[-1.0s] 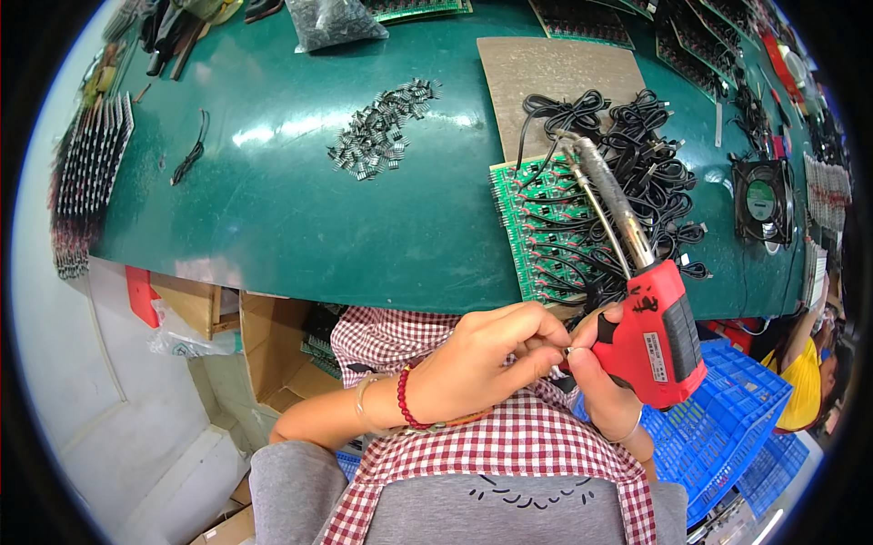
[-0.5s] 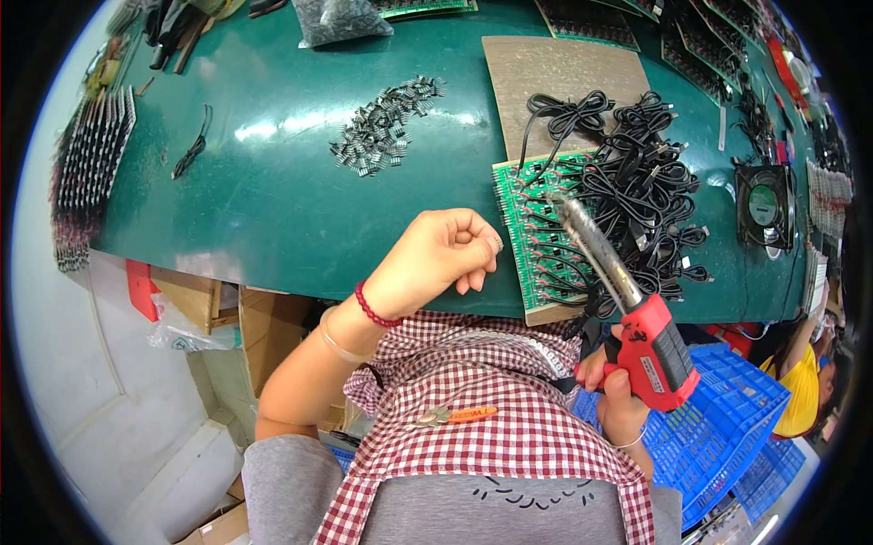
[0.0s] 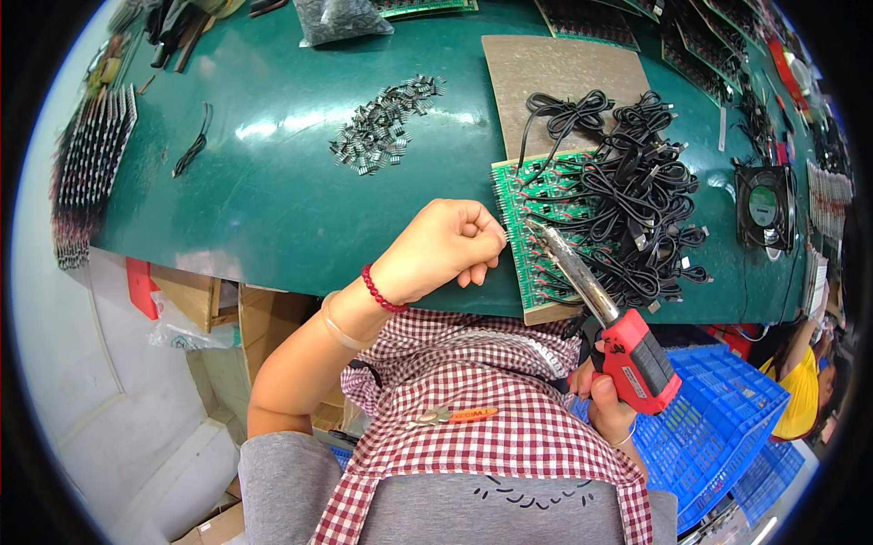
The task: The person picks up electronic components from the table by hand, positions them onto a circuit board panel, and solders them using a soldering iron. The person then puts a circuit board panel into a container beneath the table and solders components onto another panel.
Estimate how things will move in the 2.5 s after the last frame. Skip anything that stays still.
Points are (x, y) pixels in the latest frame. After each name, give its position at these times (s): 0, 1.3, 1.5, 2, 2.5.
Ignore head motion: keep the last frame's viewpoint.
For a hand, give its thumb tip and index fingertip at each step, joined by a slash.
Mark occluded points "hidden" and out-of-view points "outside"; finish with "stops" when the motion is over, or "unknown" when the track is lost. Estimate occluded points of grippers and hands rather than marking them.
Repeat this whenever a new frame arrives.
right hand: (596, 383)/(598, 339) (585, 375)/(589, 346) (584, 377)/(581, 360) (579, 382)/(574, 386) (584, 382)/(591, 347)

